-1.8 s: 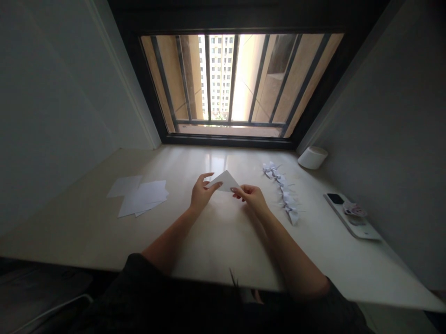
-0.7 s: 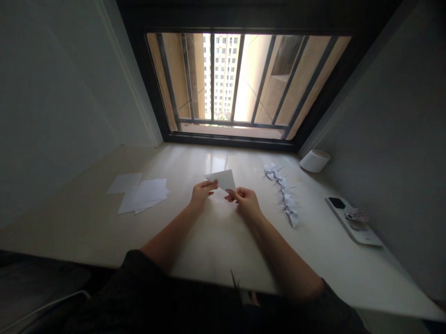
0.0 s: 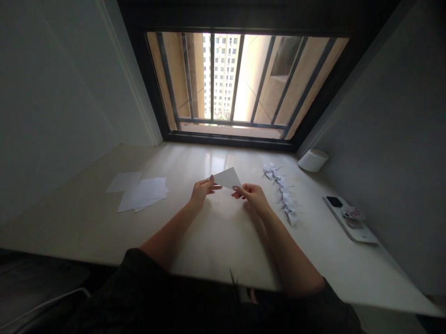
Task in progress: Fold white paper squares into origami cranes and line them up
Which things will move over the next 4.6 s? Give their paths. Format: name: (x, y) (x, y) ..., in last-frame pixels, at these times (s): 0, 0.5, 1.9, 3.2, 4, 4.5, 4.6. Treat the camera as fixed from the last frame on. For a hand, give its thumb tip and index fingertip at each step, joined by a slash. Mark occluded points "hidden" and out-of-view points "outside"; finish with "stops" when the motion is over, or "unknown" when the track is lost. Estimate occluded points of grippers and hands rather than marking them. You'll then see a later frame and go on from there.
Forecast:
white paper square: (228, 179) (226, 180) (226, 179) (216, 180) (231, 174) stops
right hand: (235, 187)/(237, 194) (234, 188)/(234, 195) (238, 183)/(236, 177) (232, 189)/(227, 186) (248, 179)/(243, 184) (244, 181)/(243, 184) (244, 181)/(242, 184)

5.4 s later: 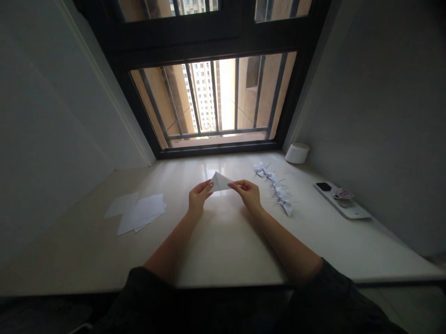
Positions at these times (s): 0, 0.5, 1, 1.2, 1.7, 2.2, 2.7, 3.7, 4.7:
white paper square: (220, 182) (220, 183) (222, 188) (223, 188) (224, 188) (220, 195) (219, 198) (227, 191) (221, 190)
left hand: (212, 185)/(211, 181) (214, 185)/(210, 179) (217, 188)/(215, 181) (218, 188)/(216, 181) (218, 189)/(217, 182) (218, 189)/(217, 184) (219, 190)/(219, 190) (220, 189)/(221, 190) (213, 187)/(214, 190)
right hand: (232, 185)/(232, 184) (231, 185)/(232, 185) (228, 187)/(228, 180) (229, 187)/(229, 180) (229, 187)/(229, 181) (225, 191)/(224, 185) (226, 191)/(224, 187) (223, 191)/(223, 194) (222, 194)/(226, 199)

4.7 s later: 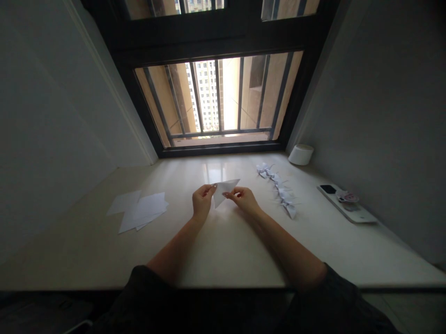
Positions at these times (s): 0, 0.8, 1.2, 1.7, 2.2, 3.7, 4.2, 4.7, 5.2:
white paper square: (224, 190) (226, 183) (226, 184) (226, 184) (226, 184) (222, 180) (221, 182) (225, 182) (227, 181)
left hand: (216, 187)/(217, 190) (225, 192)/(226, 195) (225, 192)/(225, 194) (225, 193)/(225, 194) (224, 192)/(224, 193) (224, 191)/(224, 190) (223, 191)/(223, 194) (219, 187)/(219, 192) (221, 189)/(221, 189)
right hand: (224, 194)/(228, 199) (230, 187)/(230, 195) (235, 184)/(237, 191) (236, 186)/(240, 191) (242, 179)/(238, 187) (232, 187)/(231, 191) (228, 191)/(230, 196) (232, 189)/(235, 194) (236, 185)/(237, 190)

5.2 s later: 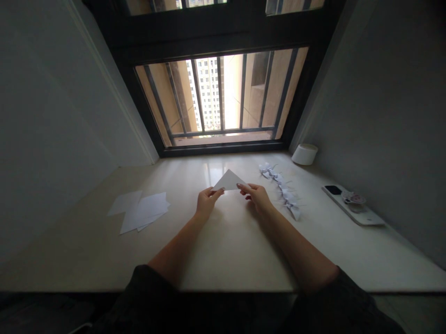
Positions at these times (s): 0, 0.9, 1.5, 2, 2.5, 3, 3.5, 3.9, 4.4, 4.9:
left hand: (223, 190)/(223, 190) (216, 185)/(225, 191) (210, 183)/(219, 184) (220, 187)/(215, 178) (226, 192)/(221, 179) (228, 192)/(222, 179) (224, 189)/(220, 185) (225, 190)/(224, 194) (221, 187)/(220, 194) (219, 186)/(220, 189)
right hand: (239, 185)/(240, 191) (241, 184)/(241, 189) (239, 185)/(238, 190) (238, 185)/(235, 193) (242, 184)/(240, 179) (240, 185)/(237, 182) (237, 187)/(239, 183) (242, 184)/(243, 179) (241, 184)/(242, 184) (239, 185)/(240, 188)

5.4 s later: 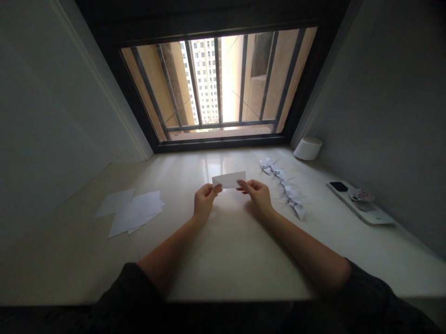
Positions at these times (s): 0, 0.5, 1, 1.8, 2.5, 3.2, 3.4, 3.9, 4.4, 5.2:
right hand: (240, 182)/(244, 189) (240, 184)/(246, 181) (240, 184)/(241, 178) (238, 185)/(239, 184) (238, 186)/(238, 184) (238, 185)/(238, 184) (235, 187)/(234, 186) (229, 195)/(229, 191) (233, 191)/(228, 192) (231, 193)/(230, 192)

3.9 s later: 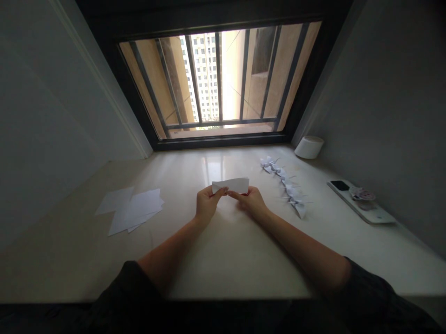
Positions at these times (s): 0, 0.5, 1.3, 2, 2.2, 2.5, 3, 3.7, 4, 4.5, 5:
left hand: (226, 189)/(227, 188) (222, 185)/(222, 185) (221, 185)/(220, 184) (227, 189)/(228, 193) (228, 189)/(228, 191) (225, 187)/(225, 189) (225, 186)/(229, 190) (221, 184)/(231, 190) (219, 184)/(227, 189) (221, 186)/(212, 173) (218, 184)/(209, 174)
right hand: (230, 193)/(230, 190) (235, 189)/(229, 190) (232, 191)/(230, 190) (232, 192)/(231, 195) (233, 190)/(232, 193) (236, 187)/(234, 189) (239, 184)/(236, 187) (240, 183)/(237, 187) (239, 183)/(236, 188) (240, 183)/(242, 172) (236, 187)/(238, 180)

